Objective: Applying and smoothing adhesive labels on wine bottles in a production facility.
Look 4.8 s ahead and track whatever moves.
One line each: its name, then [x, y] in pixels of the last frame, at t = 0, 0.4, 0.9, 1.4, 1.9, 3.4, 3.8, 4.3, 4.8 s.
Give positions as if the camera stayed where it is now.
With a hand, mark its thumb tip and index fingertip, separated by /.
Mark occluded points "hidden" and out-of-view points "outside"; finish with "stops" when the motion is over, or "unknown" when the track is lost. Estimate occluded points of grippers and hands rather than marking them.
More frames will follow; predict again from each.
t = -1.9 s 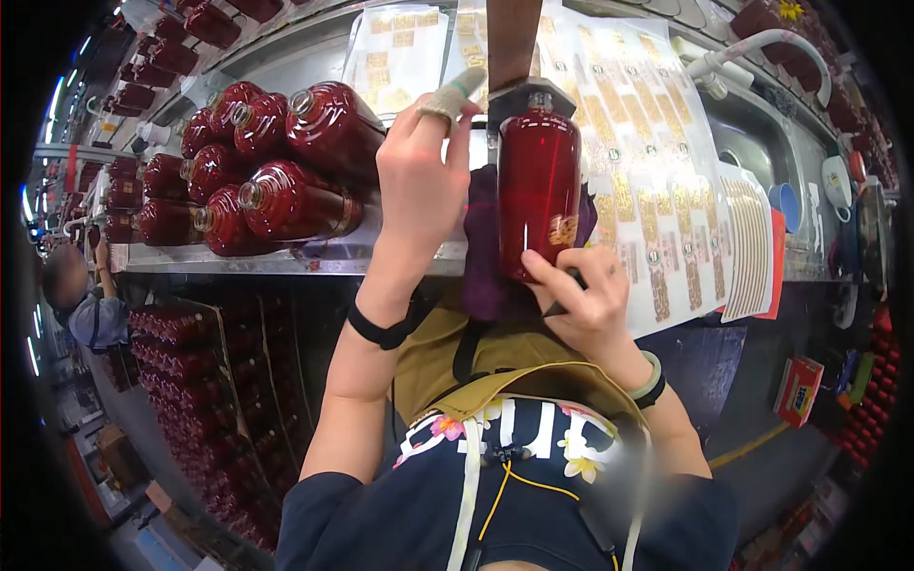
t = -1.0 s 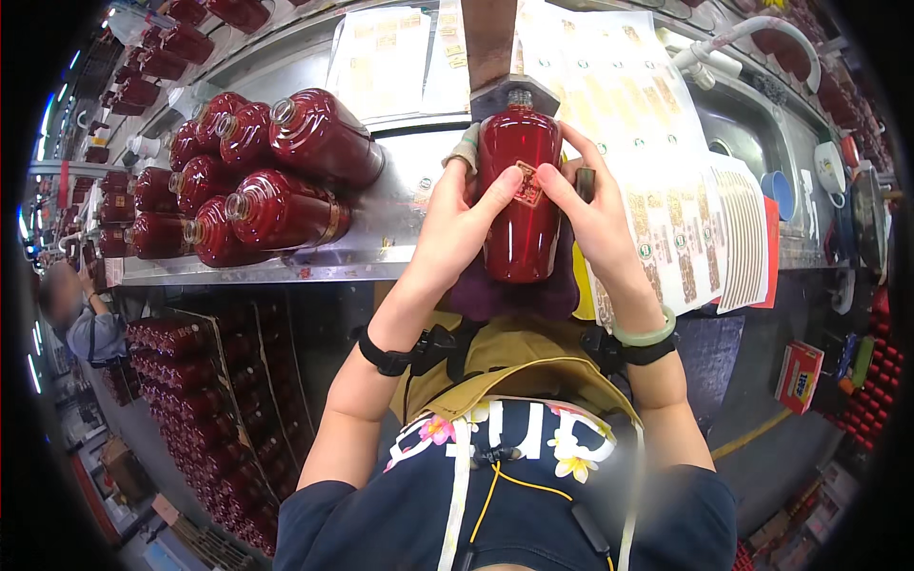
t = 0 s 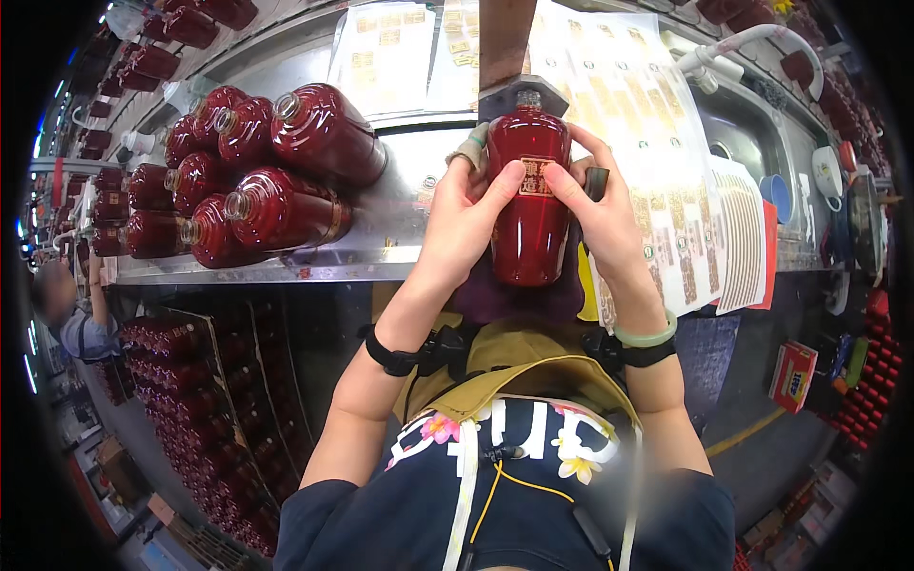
dark flat scraper: [596, 183] [595, 180] [560, 245] [557, 245] [557, 244] [591, 193] [588, 216] [556, 211] [515, 206]
right hand: [544, 172]/[562, 134] [561, 169]/[569, 133] [564, 220]/[566, 205] [562, 220]/[566, 205] [565, 218]/[568, 203] [548, 185]/[562, 184] [573, 173]/[573, 162] [566, 159]/[540, 128] [553, 219]/[540, 213]

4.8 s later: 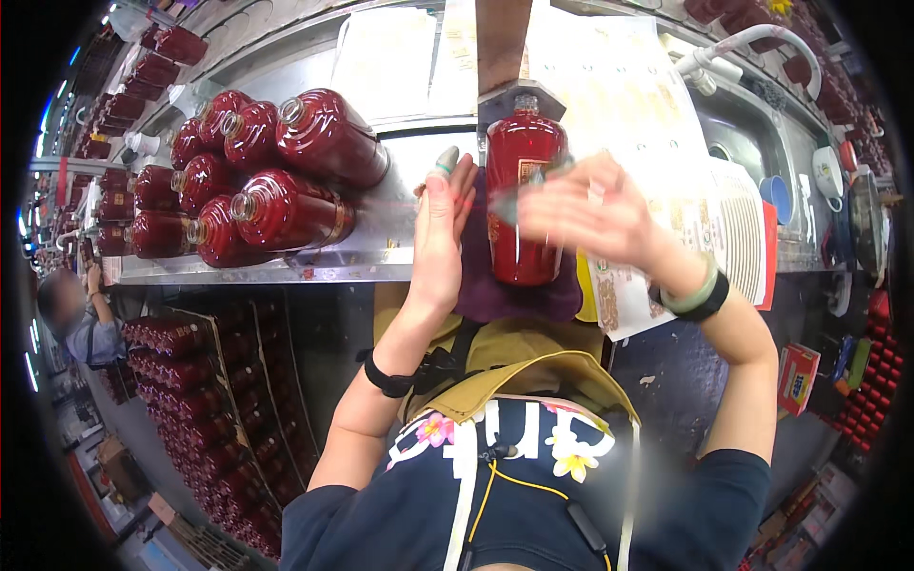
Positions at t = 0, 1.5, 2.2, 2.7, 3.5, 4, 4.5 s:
red glass bottle: [526, 194] [522, 196] [523, 197] [528, 197] [809, 243] [823, 221] hidden
dark flat scraper: [511, 207] [583, 150] [551, 96] [635, 204] hidden hidden hidden
red glass bottle: [331, 138] [331, 138] [331, 138] [331, 138] [331, 138] [331, 138] [409, 124]
right hand: [548, 220]/[535, 214] [541, 135]/[549, 125] [578, 125]/[567, 117] [600, 191]/[604, 166] [838, 243]/[837, 241] [842, 211]/[844, 211] [831, 196]/[840, 188]

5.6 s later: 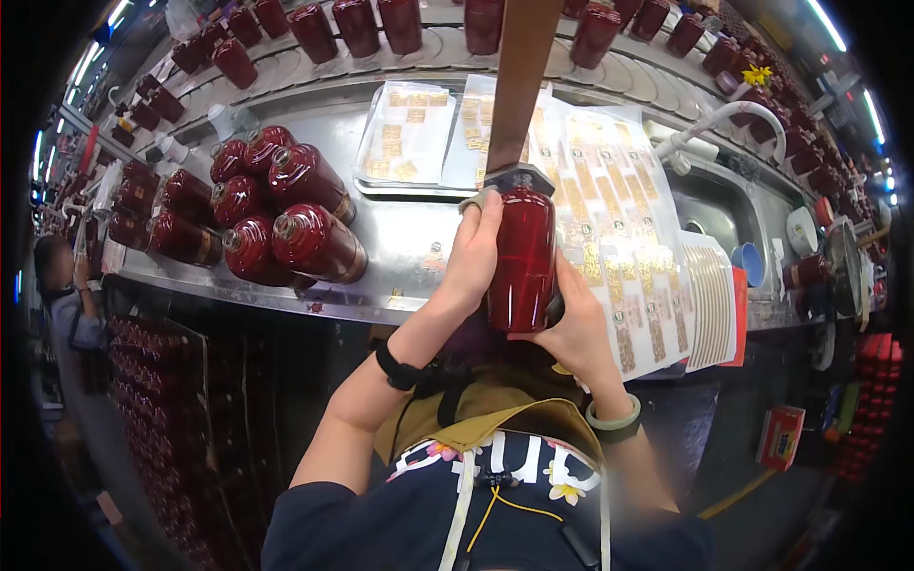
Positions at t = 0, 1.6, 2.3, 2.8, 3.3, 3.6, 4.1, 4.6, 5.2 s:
red glass bottle: hidden [493, 15] [555, 32] [520, 1] [388, 43] [399, 158] [410, 200] [413, 209] [407, 252]
red glass bottle: hidden [542, 29] [593, 31] [603, 35] [448, 11] [356, 78] [326, 121] [330, 116] [402, 171]
left hand: [495, 194]/[508, 200] [508, 35]/[474, 29] [565, 61]/[530, 41] [543, 35]/[499, 23] [441, 79]/[387, 65] [452, 191]/[385, 163] [455, 233]/[402, 205] [454, 244]/[404, 213] [436, 281]/[416, 252]
right hand: [513, 334]/[558, 245] [543, 42]/[576, 21] [566, 55]/[584, 38] [578, 58]/[586, 58] [428, 68]/[427, 57] [359, 123]/[349, 96] [350, 152]/[327, 117] [335, 141]/[321, 107] [438, 196]/[383, 169]

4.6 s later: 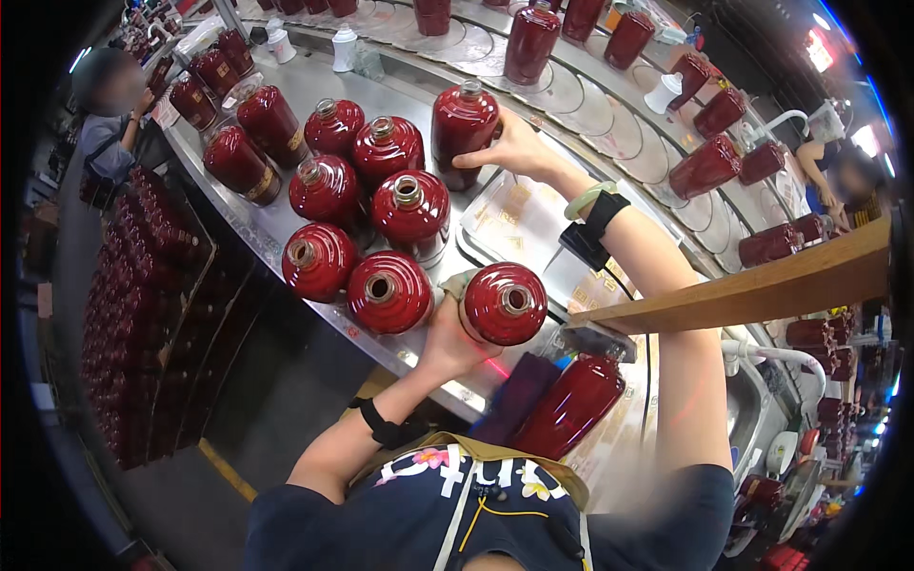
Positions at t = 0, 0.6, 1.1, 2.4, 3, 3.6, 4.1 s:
dark flat scraper: hidden hidden hidden [667, 437] [565, 465] hidden hidden
red glass bottle: [503, 304] [475, 351] [457, 347] [456, 340] [456, 340] [456, 340] [459, 334]
red glass bottle: [466, 131] [511, 256] [482, 264] [488, 272] stops
red glass bottle: [318, 261] [318, 261] [318, 261] [275, 202] stops
red glass bottle: [390, 291] [390, 291] [390, 291] [390, 291] [378, 260] [309, 249] [326, 252]
left hand: [512, 343]/[483, 283] [477, 369]/[474, 330] [446, 388]/[433, 336] [314, 230]/[274, 205] [418, 283]/[363, 238] [351, 268]/[268, 258] [490, 374]/[451, 300]
right hand: [458, 164]/[460, 112] [534, 308]/[493, 237] [507, 311]/[462, 244] [667, 398]/[683, 383] [536, 440]/[552, 430] [427, 281]/[437, 234] [409, 190]/[436, 167]

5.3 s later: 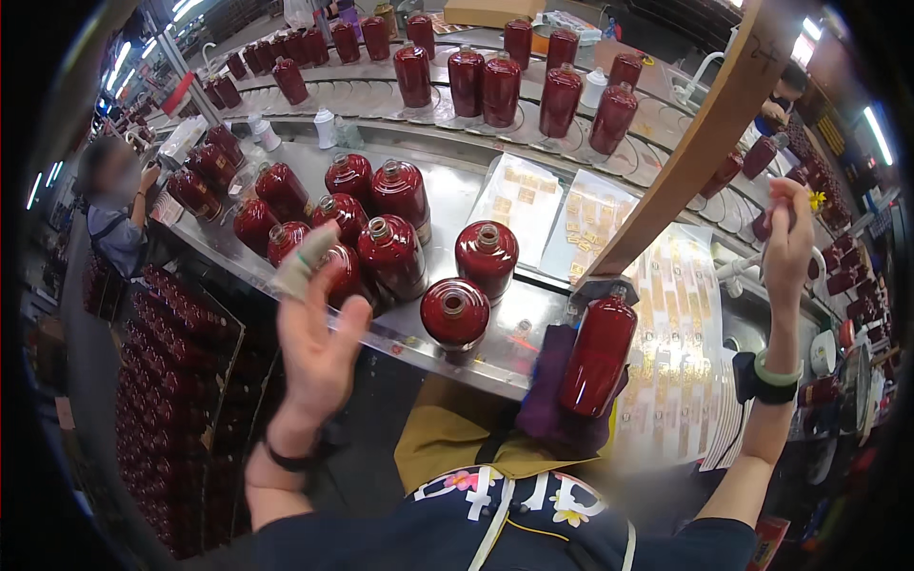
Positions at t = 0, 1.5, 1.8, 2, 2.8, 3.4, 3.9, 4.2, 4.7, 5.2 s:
dark flat scraper: hidden hidden hidden hidden hidden hidden [714, 354] [707, 384] [690, 402] [661, 407]
red glass bottle: [401, 197] [401, 197] [401, 197] [401, 197] [401, 197] [401, 197] [401, 197] [406, 204] [390, 168] [357, 152]
red glass bottle: [466, 81] [583, 113] [599, 104] [524, 93] [490, 175] [480, 176] [471, 185] [411, 167] stops
red glass bottle: [501, 90] [617, 125] [631, 125] [561, 123] [486, 145] [471, 139] stops
left hand: [363, 299]/[324, 228] [593, 142]/[573, 113] [593, 141]/[573, 98] [543, 124]/[523, 90] [507, 191]/[471, 143] [485, 193]/[460, 144] [472, 203]/[440, 150] [407, 190]/[404, 167] [385, 135]/[385, 123] [357, 135]/[350, 123]
right hand: [780, 202]/[770, 181] [593, 143]/[610, 131] [597, 148]/[604, 135] [546, 154]/[548, 135] [486, 182]/[499, 148] [618, 221]/[627, 183] [696, 331]/[709, 305] [692, 363]/[705, 339] [668, 385]/[683, 363] [639, 384]/[652, 363]

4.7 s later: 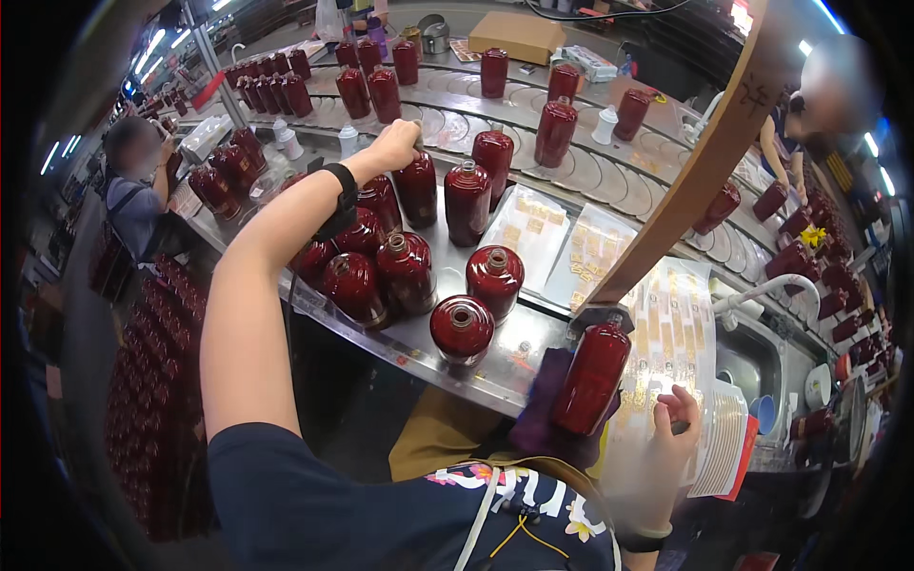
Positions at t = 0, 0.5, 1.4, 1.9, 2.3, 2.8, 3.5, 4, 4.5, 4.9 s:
dark flat scraper: [677, 424] [650, 426] [617, 449] [608, 444] [590, 435] [595, 414] [572, 413] [570, 415] [572, 422] [634, 365]
red glass bottle: [593, 377] [593, 377] [593, 377] [593, 377] [593, 377] [593, 377] [563, 369] stops
red glass bottle: [463, 328] [463, 328] [463, 328] [463, 328] [414, 299] [400, 292] stops
red glass bottle: [407, 271] [407, 271] [380, 209] [388, 207] stops
red glass bottle: [416, 186] [386, 168] [377, 151] stops
long gold character label: hidden hidden hidden hidden hidden hidden hidden hidden [557, 297] [581, 344]
left hand: [415, 155]/[415, 143] [390, 154]/[384, 141] [375, 186]/[379, 172] [412, 315]/[379, 212] [447, 323]/[397, 292] [502, 332]/[498, 298] [534, 302]/[555, 281] [525, 289]/[537, 282] [549, 304]/[559, 272] [571, 382]/[573, 318]
right hand: [659, 408]/[673, 389] [633, 405]/[645, 387] [608, 419]/[620, 403] [629, 410]/[616, 396] [612, 402]/[595, 385] [566, 405]/[594, 375] [546, 415]/[596, 365] [548, 414]/[595, 361] [542, 422]/[580, 366] [608, 346]/[614, 328]

